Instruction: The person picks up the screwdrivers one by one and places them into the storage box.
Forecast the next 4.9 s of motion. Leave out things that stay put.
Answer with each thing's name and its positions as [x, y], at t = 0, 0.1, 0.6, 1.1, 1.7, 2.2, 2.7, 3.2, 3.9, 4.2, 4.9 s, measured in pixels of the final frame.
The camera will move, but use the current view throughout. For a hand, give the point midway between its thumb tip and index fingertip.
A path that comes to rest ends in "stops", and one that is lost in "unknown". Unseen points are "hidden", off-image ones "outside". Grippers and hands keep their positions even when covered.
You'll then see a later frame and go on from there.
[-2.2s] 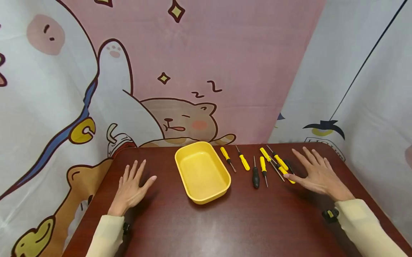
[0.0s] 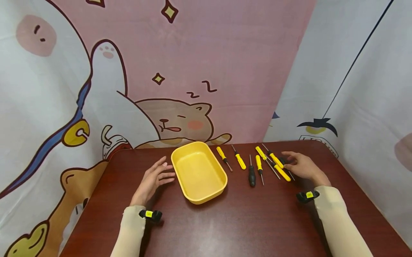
small black screwdriver: [286, 166] [286, 166] [286, 166] [286, 165] [286, 165] [287, 165] [287, 165] [288, 164] [283, 158] [279, 157] [270, 155]
left hand: [170, 160] [172, 161] [177, 164] stops
right hand: [288, 160] [288, 160] [288, 162] [288, 163] [288, 164] [290, 164] [291, 163] [291, 160] [287, 155] [284, 154] [274, 154]

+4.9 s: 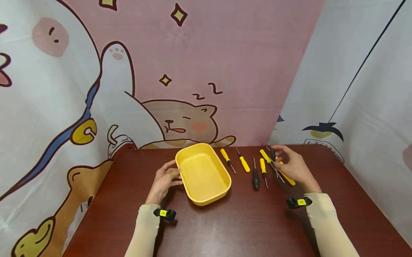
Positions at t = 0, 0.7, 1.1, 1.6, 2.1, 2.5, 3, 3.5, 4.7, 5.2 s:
small black screwdriver: [274, 158] [264, 157] [260, 156] [254, 155] [248, 156] [241, 155] [233, 155] [225, 156] [204, 160] [197, 164]
right hand: [278, 157] [268, 155] [263, 153] [257, 154] [251, 153] [244, 153] [236, 154] [226, 156] [207, 159] [199, 164]

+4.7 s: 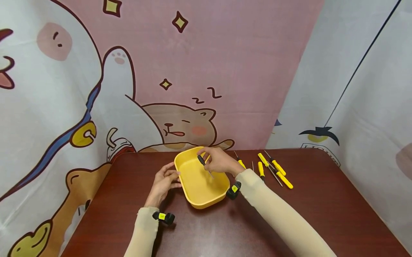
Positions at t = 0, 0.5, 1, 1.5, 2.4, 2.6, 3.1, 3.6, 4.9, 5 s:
small black screwdriver: [203, 163] [196, 167] [190, 170] [188, 171] [183, 173] [183, 173] [183, 173] [186, 177] stops
right hand: [206, 162] [198, 166] [192, 170] [188, 170] [186, 174] [186, 175] [185, 174] [187, 172] [191, 170] [192, 170]

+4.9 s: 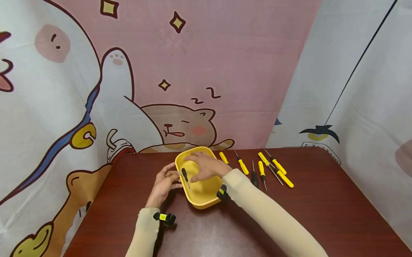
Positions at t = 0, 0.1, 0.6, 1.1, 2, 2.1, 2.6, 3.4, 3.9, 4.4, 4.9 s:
right hand: [191, 171] [192, 170] [196, 166] [209, 161] [236, 152] [239, 151] [253, 149] [272, 151] [277, 157] [278, 160] [278, 161]

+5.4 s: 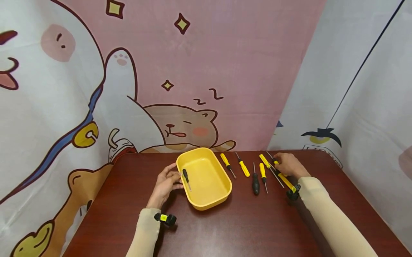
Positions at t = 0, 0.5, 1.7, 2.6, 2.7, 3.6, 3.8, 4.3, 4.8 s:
yellow-handled screwdriver: [277, 163] [277, 163] [275, 160] [265, 160] [264, 160] [253, 160] [250, 160] [242, 161] [234, 161]
right hand: [280, 162] [279, 161] [277, 158] [268, 157] [266, 157] [256, 157] [253, 157] [244, 159] [236, 158]

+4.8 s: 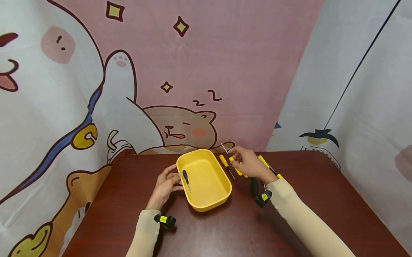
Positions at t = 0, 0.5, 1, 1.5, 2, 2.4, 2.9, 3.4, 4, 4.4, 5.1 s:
yellow-handled screwdriver: [233, 161] [224, 161] [215, 164] [208, 165] [204, 167] [201, 169] [197, 173] [194, 175] [192, 181] stops
right hand: [234, 159] [225, 159] [217, 162] [209, 163] [205, 166] [202, 168] [199, 171] [197, 174] [195, 180] stops

